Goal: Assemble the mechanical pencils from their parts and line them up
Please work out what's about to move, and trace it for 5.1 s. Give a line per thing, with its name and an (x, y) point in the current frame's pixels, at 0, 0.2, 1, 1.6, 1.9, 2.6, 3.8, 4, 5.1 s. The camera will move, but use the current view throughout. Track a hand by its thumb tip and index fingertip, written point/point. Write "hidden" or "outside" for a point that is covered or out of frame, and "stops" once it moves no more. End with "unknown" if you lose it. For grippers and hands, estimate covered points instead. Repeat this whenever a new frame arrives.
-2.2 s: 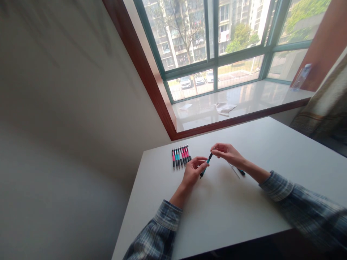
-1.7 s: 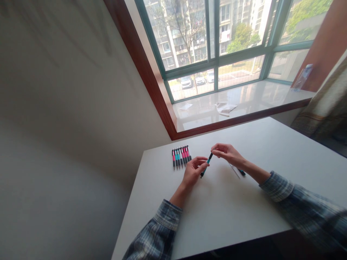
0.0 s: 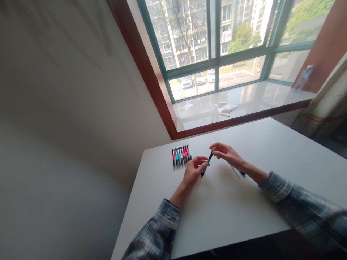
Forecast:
teal and black mechanical pencil: (207, 164) (207, 164) (207, 164) (207, 164) (207, 164) (208, 160) (195, 157) stops
left hand: (210, 163)/(209, 160) (210, 164)/(209, 160) (210, 163)/(209, 160) (210, 164)/(209, 160) (211, 164)/(209, 160) (208, 162)/(206, 158) (175, 152)/(178, 154) (177, 152)/(180, 154) (179, 152)/(181, 154)
right hand: (212, 153)/(210, 152) (213, 153)/(211, 152) (213, 152)/(213, 155) (212, 153)/(216, 156) (213, 151)/(211, 151) (216, 147)/(214, 148) (200, 168)/(200, 169) (200, 166)/(201, 167) (198, 165)/(199, 168)

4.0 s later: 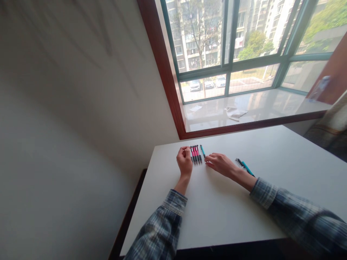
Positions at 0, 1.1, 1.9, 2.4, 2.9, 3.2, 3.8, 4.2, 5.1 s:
black pencil cap: (239, 161) (239, 161) (239, 161) (239, 161) (239, 161) (239, 161) (231, 148) (219, 161) (213, 156)
left hand: (189, 148)/(190, 150) (190, 148)/(192, 150) (190, 148)/(191, 150) (193, 149)/(194, 152) (197, 150)/(199, 151) (198, 150)/(200, 151) (212, 155)/(211, 154) (220, 162)/(218, 159) (214, 160)/(213, 158)
right hand: (208, 163)/(209, 164) (206, 162)/(207, 165) (206, 163)/(206, 163) (238, 146)/(236, 140) (242, 162)/(231, 151) (241, 164)/(231, 154) (232, 153)/(227, 140) (221, 166)/(212, 157) (230, 154)/(231, 155)

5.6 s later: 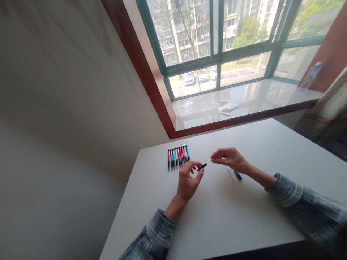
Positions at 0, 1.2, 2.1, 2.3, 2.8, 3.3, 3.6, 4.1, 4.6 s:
left hand: (203, 169)/(204, 167) (205, 170)/(206, 168) (207, 171)/(207, 169) (207, 171)/(208, 170) (206, 169)/(201, 159) (208, 170)/(205, 163) (206, 170)/(205, 164) (205, 169)/(202, 164) (201, 169)/(200, 164)
right hand: (212, 163)/(212, 159) (211, 166)/(210, 164) (211, 166)/(214, 169) (211, 165)/(218, 172) (210, 170)/(213, 178) (209, 173)/(211, 180) (220, 159)/(216, 152) (242, 180)/(227, 157) (242, 179)/(223, 155)

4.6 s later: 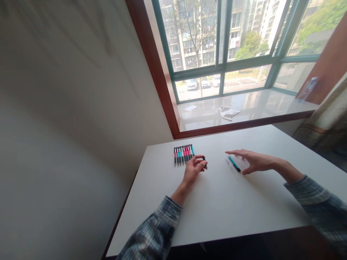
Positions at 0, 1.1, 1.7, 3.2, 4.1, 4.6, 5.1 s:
teal pencil barrel with black grip: (235, 165) (209, 164) (208, 165) (208, 166) stops
small metal spring: (226, 161) hidden hidden (229, 162) (211, 150) (210, 156) (209, 157)
right hand: (242, 173)/(226, 152) (214, 173)/(207, 150) (213, 172)/(205, 154) (230, 163)/(231, 164) (213, 151)/(210, 149) (211, 155)/(209, 154) (210, 158)/(208, 158)

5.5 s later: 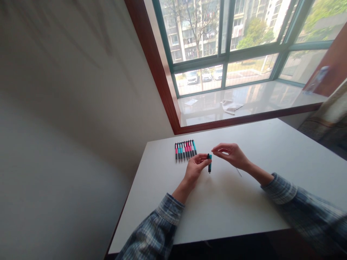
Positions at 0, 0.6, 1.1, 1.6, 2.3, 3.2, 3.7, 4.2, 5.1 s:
thin white lead tube: (239, 172) (234, 165) (229, 156) (221, 144) (207, 148) (210, 149) (213, 149) (219, 150) (220, 151)
small white plastic piece: hidden (230, 158) (230, 158) hidden hidden (227, 148) (220, 142) (221, 143) (221, 144)
left hand: (214, 160)/(211, 157) (212, 160)/(209, 156) (211, 160)/(208, 156) (215, 163)/(212, 159) (211, 159)/(207, 155) (212, 161)/(211, 157) (214, 161)/(214, 158) (217, 162)/(217, 158) (218, 163)/(218, 160)
right hand: (214, 153)/(212, 153) (236, 167)/(237, 170) (235, 158)/(232, 157) (219, 146)/(219, 147) (218, 150)/(215, 148) (227, 148)/(229, 150) (221, 143)/(219, 142) stops

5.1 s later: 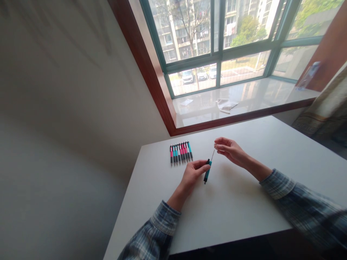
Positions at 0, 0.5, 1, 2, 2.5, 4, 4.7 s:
black pencil cap: (208, 162) (208, 161) (208, 160) (216, 145) (218, 142) (211, 151) (211, 155)
right hand: (216, 147)/(215, 143) (214, 152)/(212, 148) (209, 162)/(209, 161) (215, 143)/(216, 146) (218, 141)/(215, 136) (214, 151)/(209, 146) (212, 155)/(207, 151)

